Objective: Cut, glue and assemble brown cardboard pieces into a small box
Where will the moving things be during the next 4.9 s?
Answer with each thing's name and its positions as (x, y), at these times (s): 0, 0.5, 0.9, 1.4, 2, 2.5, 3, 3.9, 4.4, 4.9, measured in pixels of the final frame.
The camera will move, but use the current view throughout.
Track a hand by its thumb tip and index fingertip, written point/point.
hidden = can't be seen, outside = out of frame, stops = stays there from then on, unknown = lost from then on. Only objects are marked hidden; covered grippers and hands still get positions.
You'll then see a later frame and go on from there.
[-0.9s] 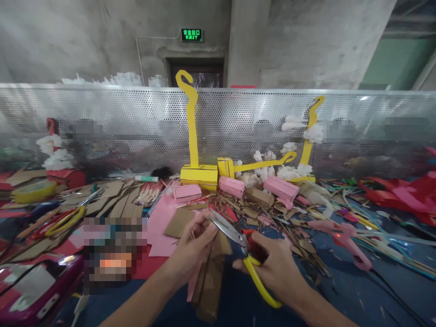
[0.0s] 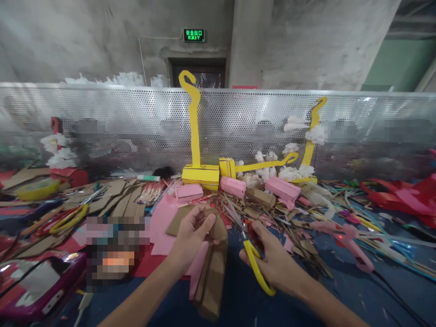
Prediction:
scissors with yellow and red handles: (246, 236) (241, 241) (241, 243) (243, 243) (247, 237) (248, 227) (255, 236) stops
small brown cardboard piece: (215, 225) (210, 220) (208, 220) (212, 227) (213, 222) (208, 221) (209, 213) (225, 225) (228, 228) (228, 229)
long open brown cardboard box: (212, 279) (212, 279) (212, 279) (212, 279) (212, 279) (212, 279) (212, 275) (236, 254) (233, 257) (233, 257)
left hand: (218, 215)/(214, 212) (218, 220)/(219, 215) (218, 220)/(220, 219) (216, 222)/(218, 226) (213, 212)/(212, 210) (218, 216)/(214, 215) (216, 219)/(210, 205) (224, 226)/(221, 208) (227, 230)/(225, 212) (226, 232)/(226, 214)
right hand: (242, 250)/(246, 238) (239, 263)/(251, 261) (241, 267)/(252, 263) (243, 262)/(253, 260) (241, 255)/(248, 244) (253, 232)/(256, 228) (224, 322)/(197, 282) (249, 249)/(233, 229) (242, 254)/(229, 233) (242, 255)/(228, 231)

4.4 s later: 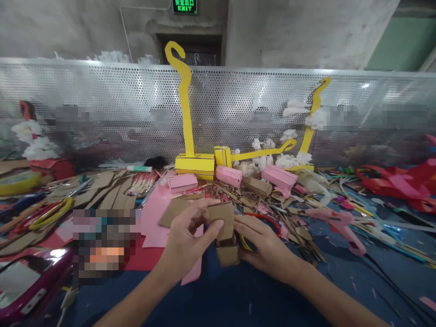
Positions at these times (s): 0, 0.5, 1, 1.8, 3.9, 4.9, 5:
small brown cardboard piece: (221, 220) (222, 221) (222, 220) (229, 222) (241, 227) (223, 207) (223, 207)
left hand: (221, 222)/(218, 203) (219, 224)/(219, 206) (218, 222)/(219, 202) (233, 248)/(230, 202) (117, 259)/(105, 238) (226, 208)/(224, 210) (226, 208)/(223, 212)
right hand: (237, 244)/(223, 224) (236, 245)/(222, 222) (236, 247)/(222, 221) (237, 250)/(223, 223) (243, 228)/(237, 227) (254, 233)/(251, 222) (254, 235)/(250, 218)

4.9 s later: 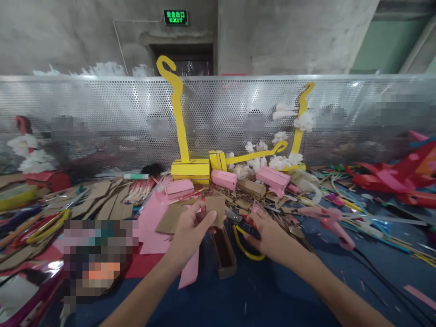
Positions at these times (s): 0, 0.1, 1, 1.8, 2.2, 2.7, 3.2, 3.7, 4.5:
scissors with yellow and red handles: (241, 223) (241, 223) (249, 210) (244, 213) (239, 221) (238, 225) (237, 228) (236, 228) (241, 230)
small brown cardboard piece: (215, 210) (216, 210) (200, 207) (199, 199) (197, 200) (198, 203) (198, 206) (197, 205) (203, 209)
left hand: (218, 211)/(217, 213) (218, 211)/(216, 215) (205, 209)/(206, 206) (206, 204)/(204, 202) (211, 209)/(208, 202) (213, 214)/(209, 205) (213, 215)/(207, 209) (213, 216)/(206, 210) (212, 212)/(211, 207)
right hand: (249, 234)/(246, 223) (249, 236)/(245, 220) (240, 216)/(248, 209) (240, 227)/(247, 214) (238, 235)/(242, 218) (239, 239)/(242, 221) (235, 243)/(243, 230) (231, 245)/(245, 238) (231, 242)/(248, 236)

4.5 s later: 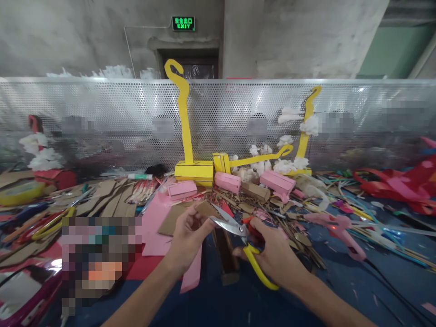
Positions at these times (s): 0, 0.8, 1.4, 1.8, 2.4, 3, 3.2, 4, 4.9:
small brown cardboard piece: (207, 212) (209, 215) (210, 216) (209, 218) (212, 222) (211, 222) (211, 221) (209, 210) (208, 208)
left hand: (217, 215)/(215, 210) (221, 220)/(219, 213) (224, 223)/(221, 218) (224, 222)/(221, 216) (226, 226)/(218, 228) (226, 226)/(222, 221) (226, 225)/(221, 221) (207, 205)/(205, 205) (217, 214)/(217, 206)

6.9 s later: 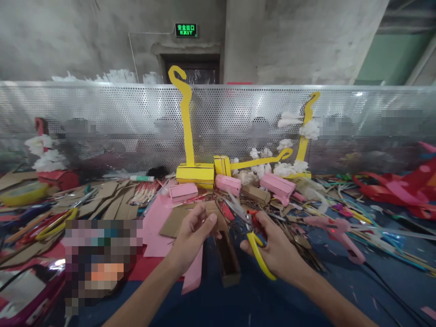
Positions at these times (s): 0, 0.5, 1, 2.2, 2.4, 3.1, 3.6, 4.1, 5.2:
scissors with yellow and red handles: (250, 227) (252, 225) (248, 229) (259, 225) (263, 223) (259, 230) (266, 227) (263, 225) (240, 236)
small brown cardboard piece: (215, 216) (217, 215) (209, 210) (224, 219) (232, 225) (231, 228) (234, 226) (232, 223) (206, 212)
left hand: (216, 214)/(219, 216) (218, 218)/(219, 206) (217, 213)/(217, 217) (227, 223)/(228, 239) (235, 232)/(240, 248) (229, 224)/(229, 241) (236, 233)/(234, 246) (234, 228)/(237, 238) (220, 220)/(219, 222)
right hand: (242, 241)/(251, 228) (242, 236)/(248, 228) (239, 243)/(244, 235) (239, 235)/(242, 236) (242, 231)/(246, 246) (237, 241)/(245, 257) (241, 238)/(249, 255) (241, 235)/(248, 250) (238, 255)/(245, 242)

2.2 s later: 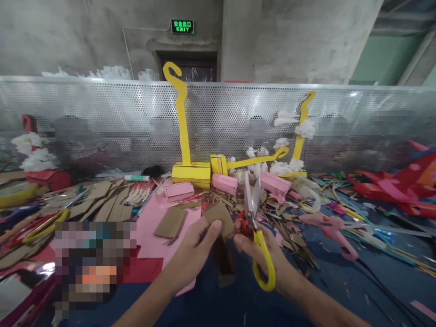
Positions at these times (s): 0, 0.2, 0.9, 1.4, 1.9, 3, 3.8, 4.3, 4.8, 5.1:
scissors with yellow and red handles: (254, 224) (258, 222) (254, 230) (262, 227) (259, 224) (235, 236) stops
small brown cardboard piece: (219, 219) (228, 225) (226, 227) (230, 225) (227, 223) (200, 212) stops
left hand: (222, 223)/(223, 239) (230, 232)/(235, 248) (225, 224)/(225, 241) (231, 233)/(230, 246) (229, 228)/(232, 238) (215, 220)/(214, 222) (213, 219)/(213, 220) (216, 219)/(214, 222) (215, 221)/(216, 223) (213, 217)/(213, 220)
right hand: (234, 235)/(237, 235) (237, 231)/(242, 246) (232, 241)/(240, 257) (236, 238)/(244, 254) (236, 235)/(243, 250) (233, 254)/(241, 242) (232, 256)/(239, 243) (231, 255)/(243, 247) (230, 258)/(245, 254) (230, 255)/(244, 249)

